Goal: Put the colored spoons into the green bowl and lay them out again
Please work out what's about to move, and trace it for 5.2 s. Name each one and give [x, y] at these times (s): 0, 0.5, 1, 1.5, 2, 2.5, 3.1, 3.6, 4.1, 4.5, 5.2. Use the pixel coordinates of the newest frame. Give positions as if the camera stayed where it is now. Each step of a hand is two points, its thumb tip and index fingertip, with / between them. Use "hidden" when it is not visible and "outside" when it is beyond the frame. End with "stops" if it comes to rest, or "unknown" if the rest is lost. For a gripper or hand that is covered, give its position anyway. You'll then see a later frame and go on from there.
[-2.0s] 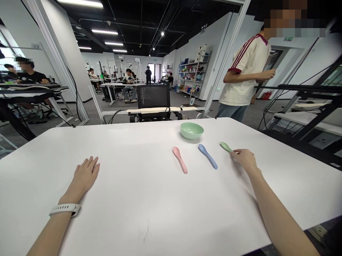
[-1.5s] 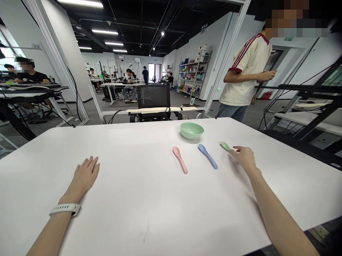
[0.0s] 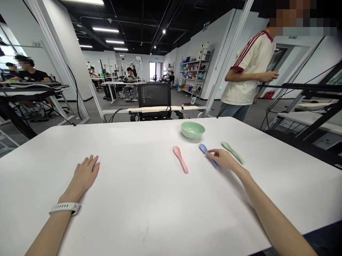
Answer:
right hand: [202, 151]/[207, 156] [202, 151]/[207, 155] [203, 151]/[207, 155] [201, 147]/[199, 145] [183, 163]/[179, 164] [184, 163]/[179, 165] [185, 162]/[180, 165] [208, 143]/[203, 141] [211, 151]/[207, 150] stops

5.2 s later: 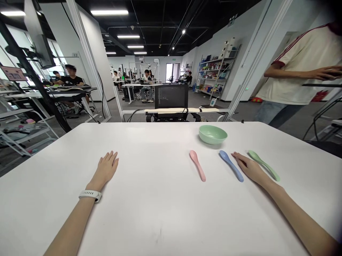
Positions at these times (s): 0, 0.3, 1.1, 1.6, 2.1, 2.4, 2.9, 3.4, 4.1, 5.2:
blue spoon: [231, 165] [231, 165] [231, 165] [231, 165] [231, 165] [231, 165] [231, 165] [238, 148] [215, 136] [220, 137]
right hand: [233, 157]/[228, 157] [231, 155]/[232, 153] [224, 154]/[221, 150] [218, 158]/[212, 153] [233, 158]/[227, 155] [233, 158]/[227, 156] [227, 158]/[229, 154] [233, 146]/[233, 144] [215, 134]/[214, 134] [231, 159]/[226, 156]

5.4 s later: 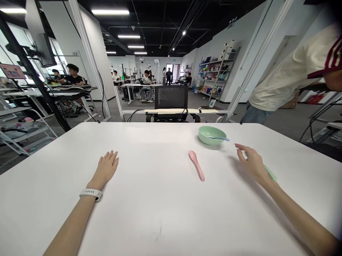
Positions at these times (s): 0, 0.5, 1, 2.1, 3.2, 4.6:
blue spoon: [219, 139] [214, 137] [216, 130] [240, 157] [232, 159] [257, 162]
green spoon: [269, 171] hidden hidden [238, 161] [229, 165] [229, 165]
right hand: [237, 150]/[232, 146] [214, 133]/[215, 135] [218, 131]/[216, 127] [235, 160]/[244, 165] [225, 159]/[236, 162] [257, 162]/[257, 166]

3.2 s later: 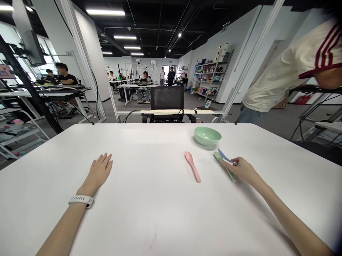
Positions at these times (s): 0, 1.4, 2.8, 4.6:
blue spoon: [227, 159] [251, 162] [251, 161] [255, 158]
right hand: [221, 160]/[231, 163] [251, 162]/[252, 166] [250, 155]/[252, 152] [257, 159]/[249, 158]

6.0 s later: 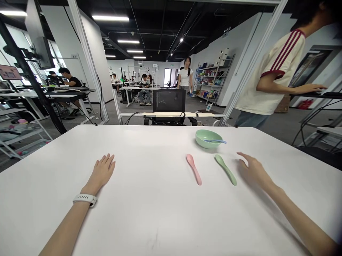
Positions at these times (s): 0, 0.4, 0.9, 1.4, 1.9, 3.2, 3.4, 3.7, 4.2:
blue spoon: [215, 141] [215, 141] [215, 141] [212, 136] [195, 157] [252, 163] [253, 164] [253, 164] [209, 160]
pink spoon: [194, 169] [194, 169] [194, 169] [194, 169] [194, 169] [250, 159] [251, 159] [251, 159] [208, 155]
right hand: [240, 158]/[232, 154] [239, 164]/[231, 161] [221, 136]/[219, 138] [216, 135]/[212, 135] [191, 161]/[196, 167] [258, 167]/[257, 168] [260, 166]/[259, 168] [260, 166]/[259, 167] [212, 163]/[215, 167]

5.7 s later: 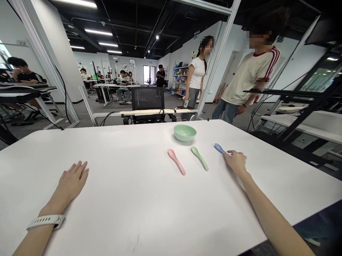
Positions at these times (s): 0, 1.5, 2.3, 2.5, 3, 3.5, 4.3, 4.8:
green spoon: [200, 158] [200, 153] [176, 159] [175, 160] stops
pink spoon: [177, 161] [205, 165] [201, 158] [201, 158] [201, 158] [201, 158] [201, 158] hidden
right hand: [223, 146]/[225, 153] [199, 156]/[202, 160] [176, 160]/[177, 162] [175, 161]/[176, 164] [176, 163]/[175, 165] [175, 163]/[175, 165] [195, 148]/[202, 159] unknown

